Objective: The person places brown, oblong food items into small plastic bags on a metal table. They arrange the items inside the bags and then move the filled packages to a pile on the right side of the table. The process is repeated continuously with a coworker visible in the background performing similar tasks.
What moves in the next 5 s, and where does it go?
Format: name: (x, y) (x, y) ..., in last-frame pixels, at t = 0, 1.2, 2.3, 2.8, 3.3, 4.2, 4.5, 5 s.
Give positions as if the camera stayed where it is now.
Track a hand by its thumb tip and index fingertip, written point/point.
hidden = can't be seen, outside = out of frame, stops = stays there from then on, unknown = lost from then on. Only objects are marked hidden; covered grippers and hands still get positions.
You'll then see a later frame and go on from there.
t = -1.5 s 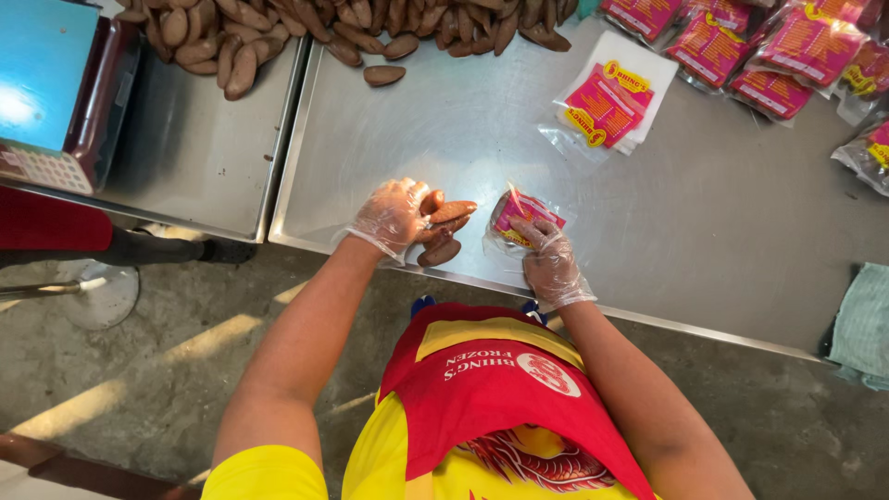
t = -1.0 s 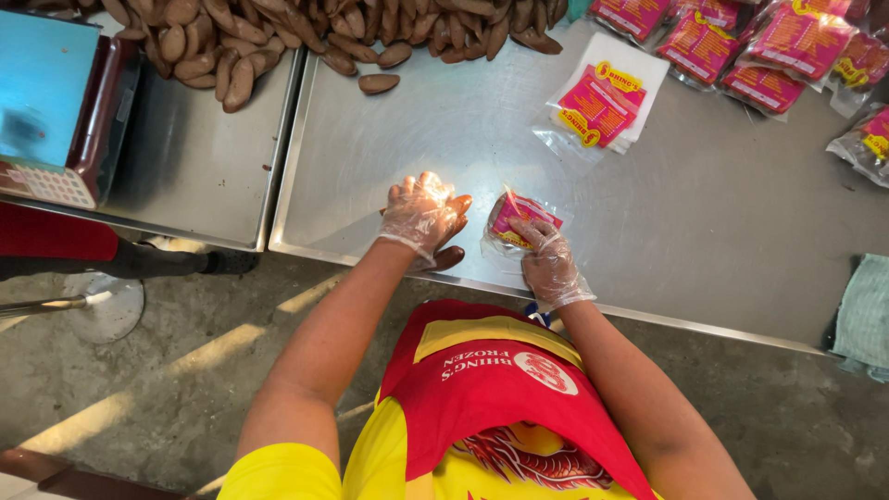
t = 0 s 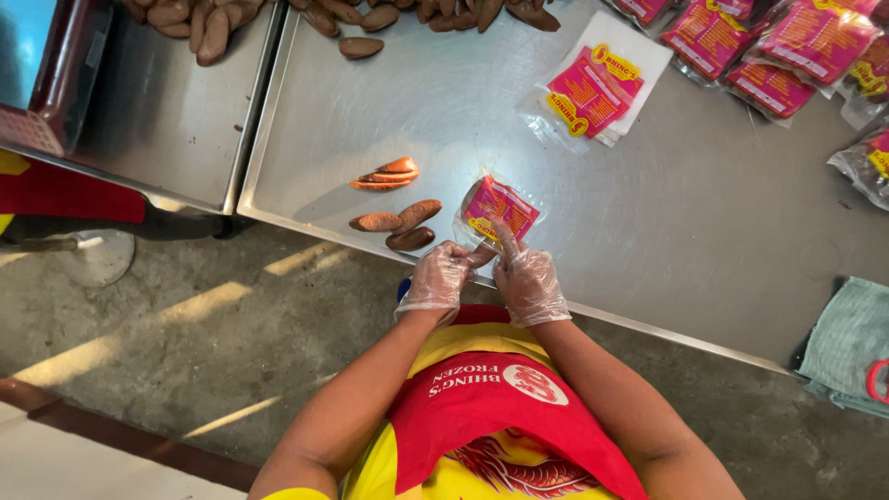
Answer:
pink-labelled plastic bag with sausage slices: (497, 214) (486, 203) (511, 215) (516, 212) (509, 218) (524, 225) (519, 217) (500, 211)
brown sausage slice: (418, 214) (426, 183) hidden hidden hidden hidden hidden hidden
brown sausage slice: (410, 239) (410, 239) (410, 239) (410, 239) (390, 216) (385, 191) stops
left hand: (473, 261)/(474, 255) (444, 205)/(426, 196) (480, 245)/(483, 240) (496, 281)/(499, 268) (406, 237)/(409, 226) (389, 208)/(391, 196) (406, 242)/(397, 237) (468, 238)/(464, 235)
right hand: (503, 265)/(498, 218) (504, 226)/(497, 219) (461, 243)/(448, 218) (481, 233)/(465, 217) (453, 236)/(451, 220) (471, 260)/(478, 226) (507, 242)/(511, 222) (484, 241)/(481, 222)

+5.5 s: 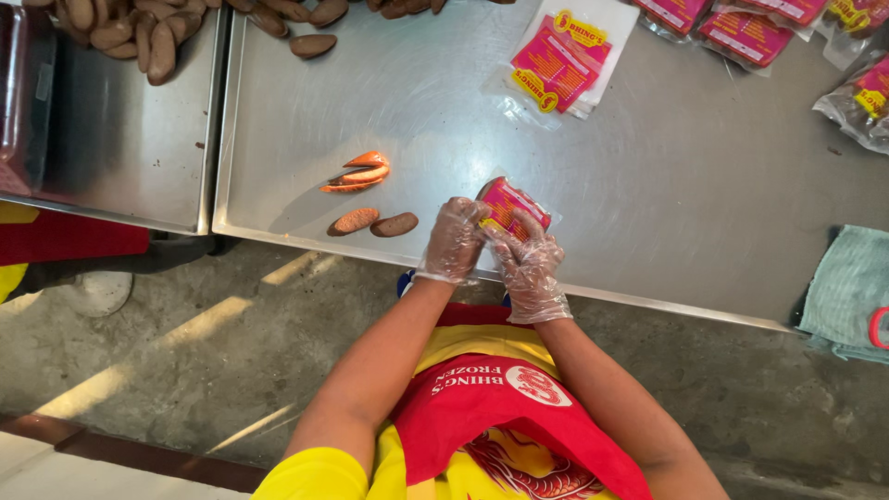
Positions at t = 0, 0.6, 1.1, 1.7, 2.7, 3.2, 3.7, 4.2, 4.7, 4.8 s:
pink-labelled plastic bag with sausage slices: (511, 212) (504, 217) (504, 215) (483, 211) (486, 214) (486, 209) (468, 210) (484, 218) (479, 227) (479, 227)
brown sausage slice: (354, 221) (338, 226) (368, 254) hidden hidden hidden hidden hidden hidden hidden
long brown sausage slice: (356, 181) (356, 181) (356, 181) (356, 181) (363, 196) (387, 211) (354, 204) (374, 203) (403, 202) (419, 216)
brown sausage slice: (367, 160) (367, 160) (367, 160) (367, 160) (345, 179) (362, 203) (424, 238) hidden hidden hidden
brown sausage slice: hidden hidden hidden hidden hidden hidden (331, 208) (363, 204) (398, 200) (403, 208)
left hand: (491, 222)/(487, 210) (354, 237)/(352, 214) (374, 234)/(392, 239) (467, 232)/(474, 241) (378, 185)/(375, 181) (391, 204)/(401, 209) (459, 243)/(453, 238) (388, 217)/(383, 207) (418, 217)/(415, 202) (426, 224)/(425, 210)
right hand: (495, 244)/(492, 230) (508, 258)/(509, 216) (500, 244)/(498, 226) (471, 244)/(473, 224) (496, 256)/(509, 211) (490, 250)/(496, 224) (464, 252)/(461, 229) (494, 252)/(500, 230) (410, 244)/(419, 196) (413, 237)/(414, 201)

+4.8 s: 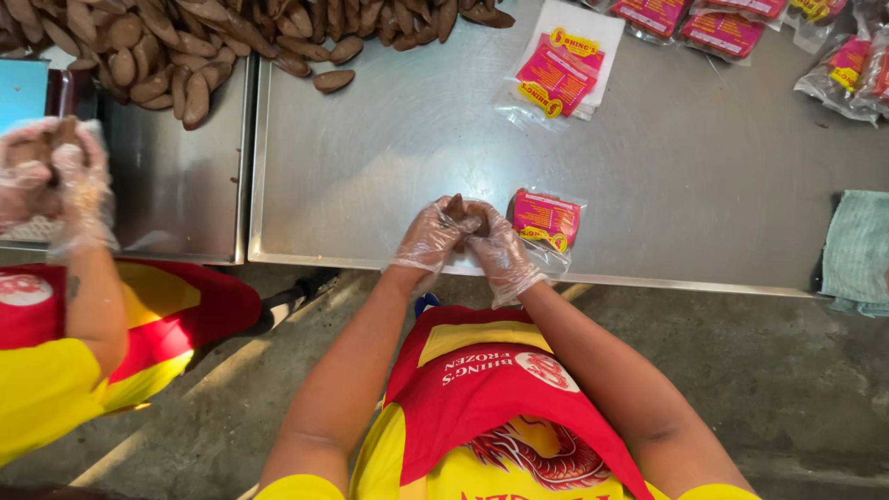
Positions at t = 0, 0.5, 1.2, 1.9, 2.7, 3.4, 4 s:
long brown sausage slice: (465, 218) (477, 236) (446, 202) (446, 202) (446, 202) (451, 194) (495, 284)
brown sausage slice: (454, 208) (443, 217) (389, 223) (520, 263) hidden hidden hidden
left hand: (478, 223)/(473, 210) (462, 217)/(466, 224) (404, 243)/(406, 232) (521, 266)/(530, 268) (511, 233)/(507, 209) (458, 237)/(447, 177) (494, 288)/(501, 294)
right hand: (463, 238)/(461, 203) (466, 248)/(466, 234) (486, 264)/(490, 227) (533, 253)/(530, 232) (527, 254)/(523, 235) (523, 255)/(524, 220) (502, 244)/(497, 227)

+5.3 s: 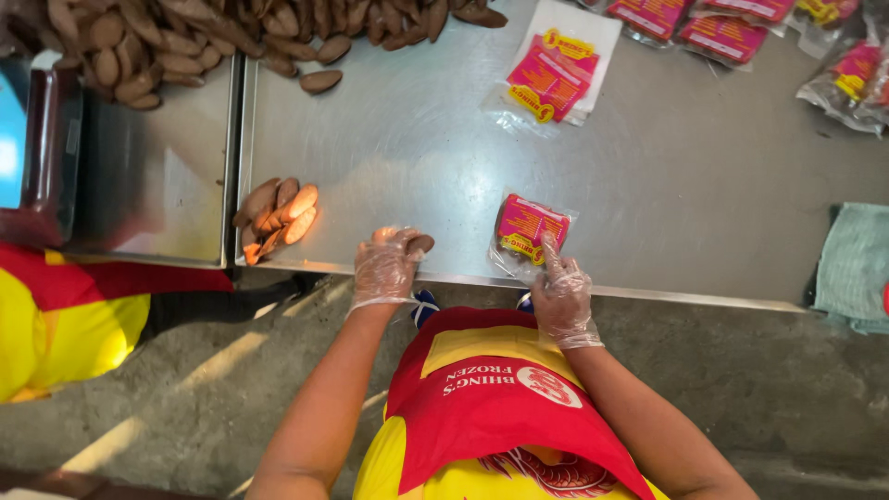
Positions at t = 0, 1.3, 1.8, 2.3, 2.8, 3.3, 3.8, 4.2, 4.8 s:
pink-labelled plastic bag with sausage slices: (531, 232) (532, 234) (547, 246) (569, 271) (603, 285) (636, 297) (629, 288) (613, 286) (566, 285)
left hand: (417, 249)/(416, 233) (513, 272)/(500, 281) (512, 268)/(532, 237) (550, 267)/(560, 256) (640, 275)/(617, 284) (639, 314)/(653, 237) (622, 230)/(632, 255) (616, 293)/(619, 292) (556, 262)/(540, 270)
right hand: (541, 276)/(543, 235) (537, 279)/(538, 254) (563, 293)/(567, 244) (600, 275)/(601, 249) (672, 280)/(650, 249) (677, 287)/(626, 281) (659, 291)/(650, 274) (627, 290)/(627, 285) (602, 280)/(597, 252)

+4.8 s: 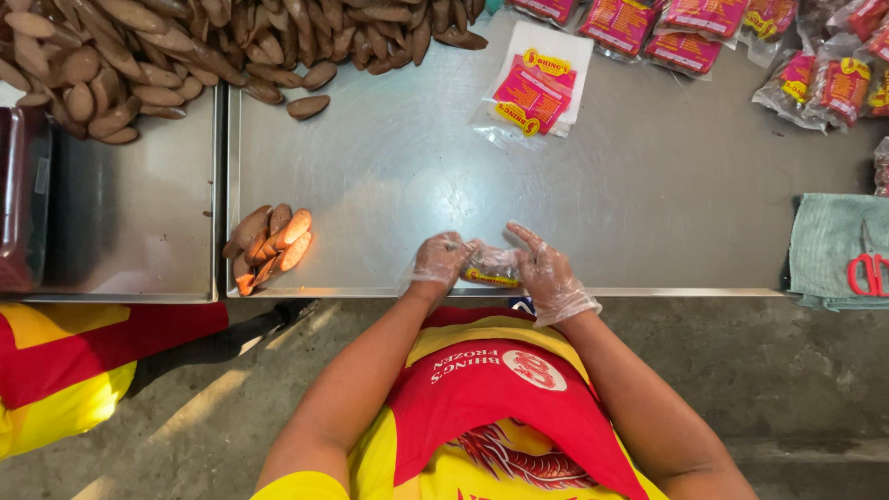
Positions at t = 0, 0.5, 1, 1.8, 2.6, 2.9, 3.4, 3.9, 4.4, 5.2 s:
pink-labelled plastic bag with sausage slices: (492, 267) (538, 245) (567, 209) outside (709, 24) stops
flat pink-labelled plastic bag: (528, 101) (528, 101) (528, 101) (528, 101) (528, 101) (528, 101) (528, 101) (521, 140) (540, 119) (523, 264)
bunch of brown sausage slices: (268, 246) (268, 246) (268, 246) (268, 246) (268, 246) (268, 246) (313, 249) (426, 272) (434, 278) (426, 268)
left hand: (479, 245)/(466, 254) (530, 259)/(517, 242) (554, 200)/(541, 193) outside (387, 250)/(372, 240) (301, 278)/(268, 276) (327, 234)/(294, 230) (460, 273)/(448, 244) (441, 275)/(413, 253) (537, 222)/(528, 224)
right hand: (518, 254)/(512, 230) (532, 256)/(532, 220) (586, 210)/(573, 195) (662, 193)/(661, 184) (635, 189)/(635, 185) (621, 188)/(619, 185) (623, 210)/(634, 211) (508, 179)/(514, 140) (525, 148)/(531, 154) (570, 233)/(550, 232)

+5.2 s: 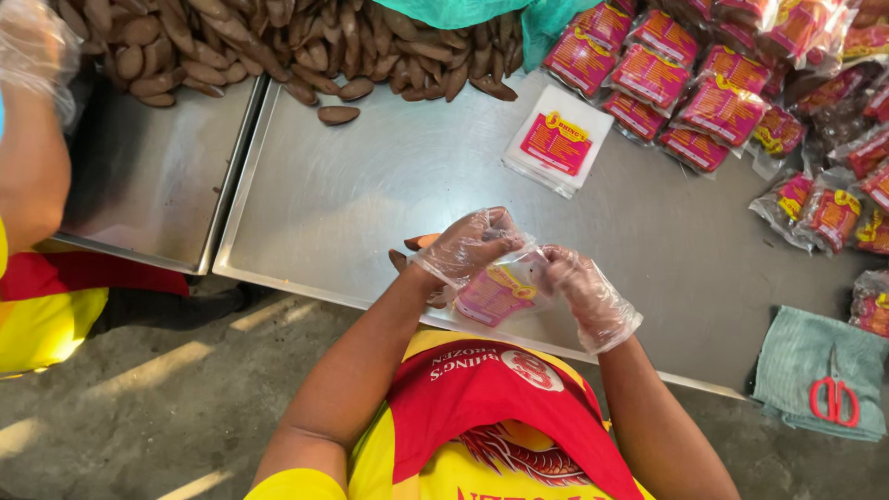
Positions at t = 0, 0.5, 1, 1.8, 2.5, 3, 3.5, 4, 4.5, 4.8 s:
flat pink-labelled plastic bag: (500, 289) (497, 296) (511, 290) (527, 222) (558, 219) (535, 263) (503, 242) (493, 234) (489, 236) (496, 242)
brown sausage slice: hidden hidden hidden hidden hidden (446, 233) (466, 260) (459, 237) hidden hidden
left hand: (521, 244)/(513, 245) (525, 256)/(514, 258) (521, 280)/(523, 247) (480, 235)/(479, 234) (441, 287)/(454, 262) (448, 271)/(451, 253) (461, 275)/(458, 271) (459, 242)/(449, 237) (456, 234)/(450, 240) (457, 240)/(462, 227)
right hand: (551, 265)/(533, 261) (615, 291)/(607, 281) (505, 292)/(521, 297) (527, 259)/(522, 249) (542, 244)/(538, 227) (504, 268)/(507, 253) (485, 255)/(469, 232) (466, 245)/(460, 223) (474, 235)/(465, 211) (475, 247)/(468, 223)

